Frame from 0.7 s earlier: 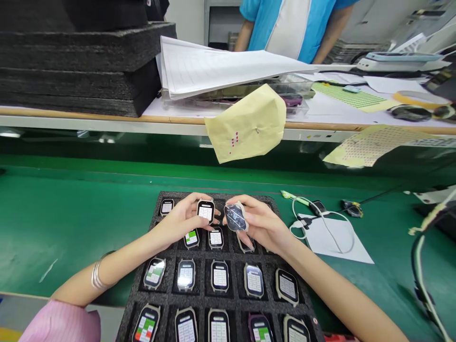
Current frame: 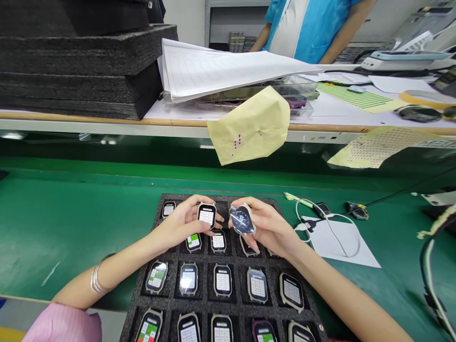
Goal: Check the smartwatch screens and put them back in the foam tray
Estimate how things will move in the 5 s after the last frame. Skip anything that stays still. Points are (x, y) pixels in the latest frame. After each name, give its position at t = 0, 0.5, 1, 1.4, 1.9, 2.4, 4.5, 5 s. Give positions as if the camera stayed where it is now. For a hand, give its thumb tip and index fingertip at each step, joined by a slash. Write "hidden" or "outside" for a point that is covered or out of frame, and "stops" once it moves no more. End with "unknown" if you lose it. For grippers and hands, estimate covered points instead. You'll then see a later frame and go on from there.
right hand: (250, 216)/(234, 203) (238, 219)/(225, 200) (237, 223)/(226, 202) (237, 224)/(226, 208) (239, 219)/(229, 209) (239, 223)/(230, 206) unknown

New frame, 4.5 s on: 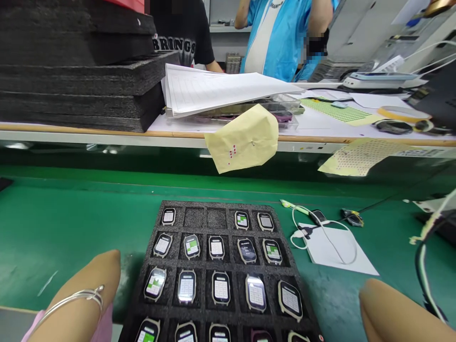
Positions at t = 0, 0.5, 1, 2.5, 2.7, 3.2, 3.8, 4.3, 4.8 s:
silver smartwatch: hidden hidden (177, 216) (205, 221) (204, 220) (203, 220) (201, 220) (195, 219) (199, 212)
silver smartwatch: hidden hidden (239, 217) (241, 218) (240, 217) (240, 221) (238, 222) (228, 222) (219, 218)

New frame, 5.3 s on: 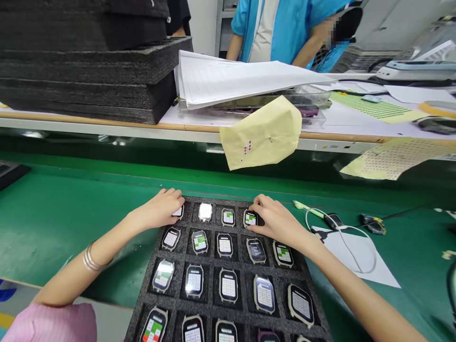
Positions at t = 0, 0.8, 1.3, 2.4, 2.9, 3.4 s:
silver smartwatch: (177, 211) (205, 193) (226, 210) (219, 211) (211, 224) (216, 225)
silver smartwatch: (250, 219) (256, 205) (251, 218) (255, 220) stops
left hand: (175, 211)/(182, 209) (202, 203)/(204, 185) (215, 221)/(225, 196) (214, 208)/(224, 198) (220, 210)/(226, 205) (219, 220)/(227, 201)
right hand: (251, 225)/(251, 214) (250, 212)/(250, 196) (249, 211)/(242, 201) (256, 215)/(246, 200) (257, 216)/(246, 202) (258, 217)/(249, 198)

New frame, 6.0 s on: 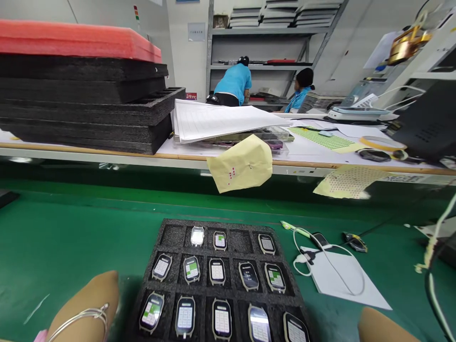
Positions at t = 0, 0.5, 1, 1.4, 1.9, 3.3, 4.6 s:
silver smartwatch: hidden hidden (163, 224) (201, 233) (200, 235) (196, 232) (171, 231)
silver smartwatch: hidden hidden (236, 227) (240, 234) (245, 237) (235, 240) (239, 241)

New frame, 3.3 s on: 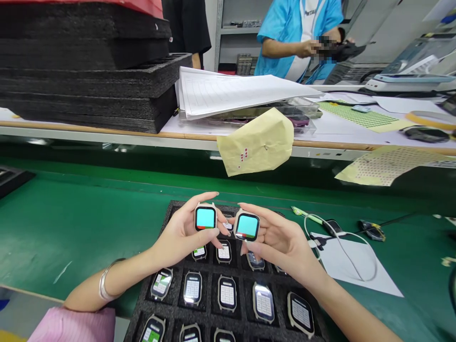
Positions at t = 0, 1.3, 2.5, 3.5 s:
silver smartwatch: (205, 219) (182, 215) stops
silver smartwatch: hidden (167, 247) (204, 210) (210, 215)
silver smartwatch: hidden (274, 229) (250, 218) (256, 225)
left hand: (221, 229)/(220, 193) (169, 236)/(174, 227) (213, 231)/(215, 198) (214, 208)/(221, 201)
right hand: (246, 242)/(238, 205) (280, 233)/(272, 223) (248, 223)/(246, 198) (260, 213)/(248, 207)

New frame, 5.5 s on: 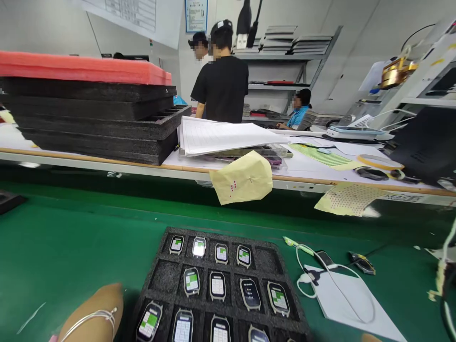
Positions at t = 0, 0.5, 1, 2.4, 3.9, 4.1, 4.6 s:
silver smartwatch: hidden hidden hidden (204, 249) (182, 258) (171, 273) hidden
silver smartwatch: hidden hidden (236, 246) (239, 252) (264, 255) stops

